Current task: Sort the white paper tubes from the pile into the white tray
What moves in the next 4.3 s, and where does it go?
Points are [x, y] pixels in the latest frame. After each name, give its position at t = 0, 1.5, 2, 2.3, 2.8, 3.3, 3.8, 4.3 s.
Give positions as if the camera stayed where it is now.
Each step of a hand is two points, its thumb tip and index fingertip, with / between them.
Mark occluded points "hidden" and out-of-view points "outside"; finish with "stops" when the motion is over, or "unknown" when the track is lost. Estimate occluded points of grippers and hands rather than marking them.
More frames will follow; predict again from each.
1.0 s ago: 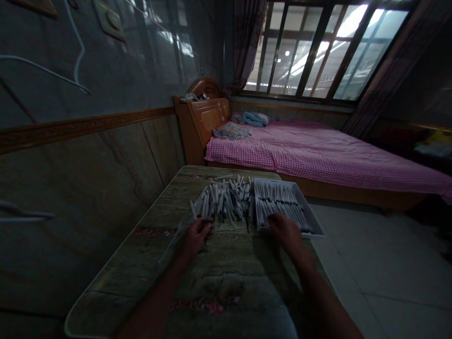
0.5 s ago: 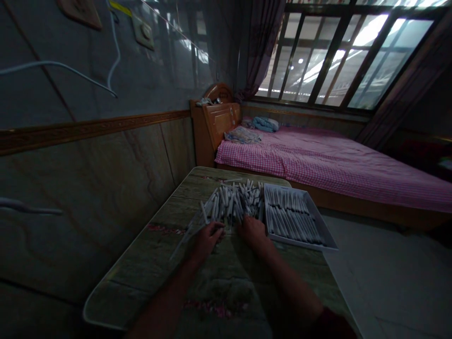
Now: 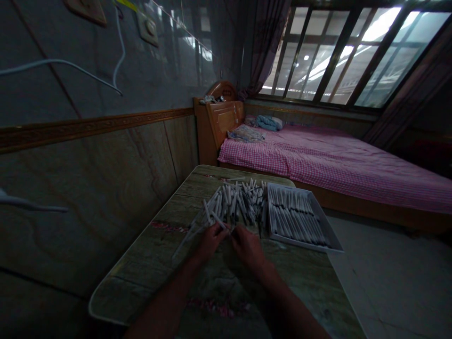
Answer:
white paper tube: [220, 221] [207, 215] [199, 213] [210, 218] [212, 220] [213, 219] [217, 223] [219, 223]
left hand: [229, 229]/[228, 227] [209, 213]/[209, 216] [211, 215]/[212, 218] [222, 224]/[222, 225] [220, 220]/[217, 220] [219, 219]/[217, 218] [223, 223]/[220, 221] [224, 226]/[222, 222]
right hand: [235, 237]/[233, 237] [239, 245]/[236, 246] [242, 242]/[238, 244] [240, 239]/[237, 236] [240, 225]/[237, 225] [238, 225]/[236, 226] [239, 224]/[240, 223] [235, 227]/[235, 225]

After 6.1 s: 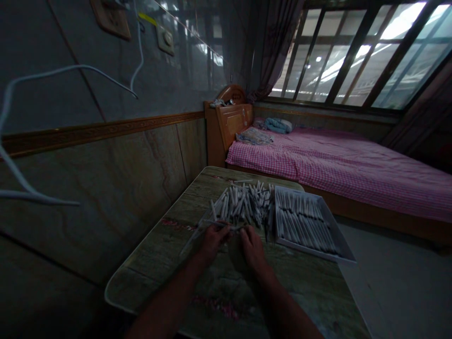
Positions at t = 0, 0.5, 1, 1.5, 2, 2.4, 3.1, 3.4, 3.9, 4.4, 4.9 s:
white paper tube: [225, 225] [224, 227] [224, 226] [225, 226] [227, 226] [255, 217] [253, 217] [250, 215] [236, 222] [231, 223] [228, 224]
left hand: [232, 227]/[229, 226] [235, 230]/[231, 229] [234, 230]/[231, 229] [234, 230]/[230, 231] [237, 234]/[235, 231] [242, 216]/[243, 214] [244, 216]/[243, 213] [239, 213]/[239, 211] [220, 216]/[218, 213] stops
right hand: [241, 230]/[239, 238] [241, 231]/[239, 241] [241, 231]/[238, 241] [240, 233]/[237, 243] [239, 232]/[240, 243] [259, 221]/[255, 231] [257, 220]/[253, 229] [254, 222]/[251, 228] [248, 230]/[243, 227] [246, 231]/[241, 228] [243, 234]/[237, 229]

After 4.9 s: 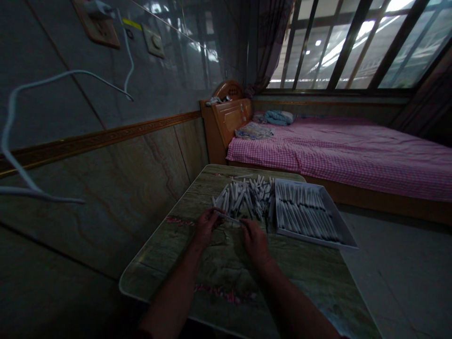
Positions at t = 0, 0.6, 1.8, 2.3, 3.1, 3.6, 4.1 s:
white paper tube: [229, 218] [231, 221] [313, 222] hidden hidden hidden hidden
white paper tube: hidden hidden hidden hidden hidden [232, 224] [215, 212]
left hand: [219, 212]/[218, 211] [222, 213]/[220, 212] [229, 215]/[228, 213] [233, 217]/[233, 218] [235, 222]/[235, 219] [232, 225]/[238, 220] [221, 212]/[222, 214]
right hand: [243, 226]/[238, 222] [240, 226]/[238, 233] [324, 229]/[324, 232] [290, 219]/[288, 219] [252, 214]/[254, 216] [243, 230]/[244, 236] [260, 231]/[257, 229]

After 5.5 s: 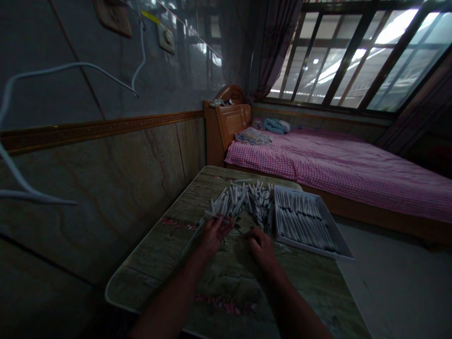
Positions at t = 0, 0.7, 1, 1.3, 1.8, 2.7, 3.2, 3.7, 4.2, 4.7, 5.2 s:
white paper tube: [218, 218] [223, 218] [217, 213] [219, 216] [226, 221] [228, 223] stops
left hand: [223, 216]/[222, 217] [229, 219]/[228, 220] [217, 213]/[217, 213] [221, 216]/[221, 216] [232, 223]/[230, 221] [236, 226]/[231, 224] [238, 227]/[232, 226] [241, 230]/[236, 230] stops
right hand: [252, 240]/[246, 239] [245, 235]/[241, 228] [261, 228]/[257, 222] [256, 231]/[252, 226] [247, 230]/[244, 229] [244, 229]/[243, 228] [244, 231]/[242, 232] unknown

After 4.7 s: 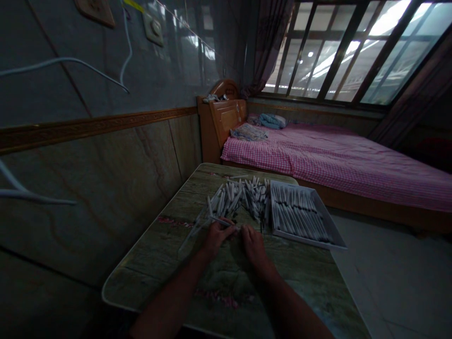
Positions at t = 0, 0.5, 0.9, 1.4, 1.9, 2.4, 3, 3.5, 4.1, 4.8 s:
white paper tube: [224, 222] [224, 222] [224, 222] [225, 224] [224, 222] [246, 209] [240, 210] [235, 215] [230, 217] [225, 221]
left hand: [237, 226]/[233, 226] [237, 226]/[232, 226] [236, 225]/[232, 226] [237, 227]/[232, 228] [234, 226]/[230, 226] [215, 222]/[217, 215] [215, 223]/[211, 221] [215, 215]/[213, 214] [224, 217]/[223, 210] [207, 208]/[209, 210]
right hand: [242, 228]/[239, 238] [240, 230]/[238, 236] [241, 228]/[239, 238] [240, 229]/[239, 240] [239, 227]/[239, 238] [252, 219]/[249, 226] [247, 220]/[246, 228] [244, 224]/[241, 230] [238, 228]/[234, 229] [236, 234]/[232, 230]

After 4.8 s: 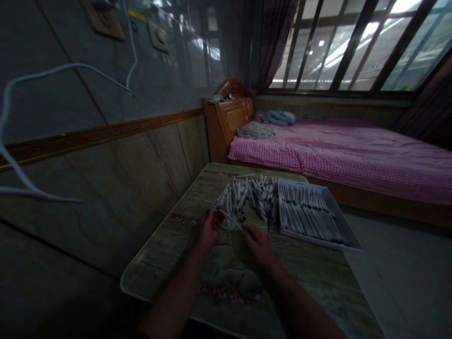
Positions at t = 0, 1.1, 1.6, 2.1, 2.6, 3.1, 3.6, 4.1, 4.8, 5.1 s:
white paper tube: [231, 219] [230, 220] [232, 223] [231, 222] [318, 218] [324, 227] hidden hidden hidden hidden
left hand: [213, 207]/[215, 209] [216, 208]/[215, 209] [223, 211]/[220, 211] [224, 210]/[222, 207] [227, 211]/[224, 208] [205, 207]/[209, 205] [216, 213]/[218, 212] [227, 224]/[228, 219] [209, 214]/[213, 212] [211, 211]/[212, 209]

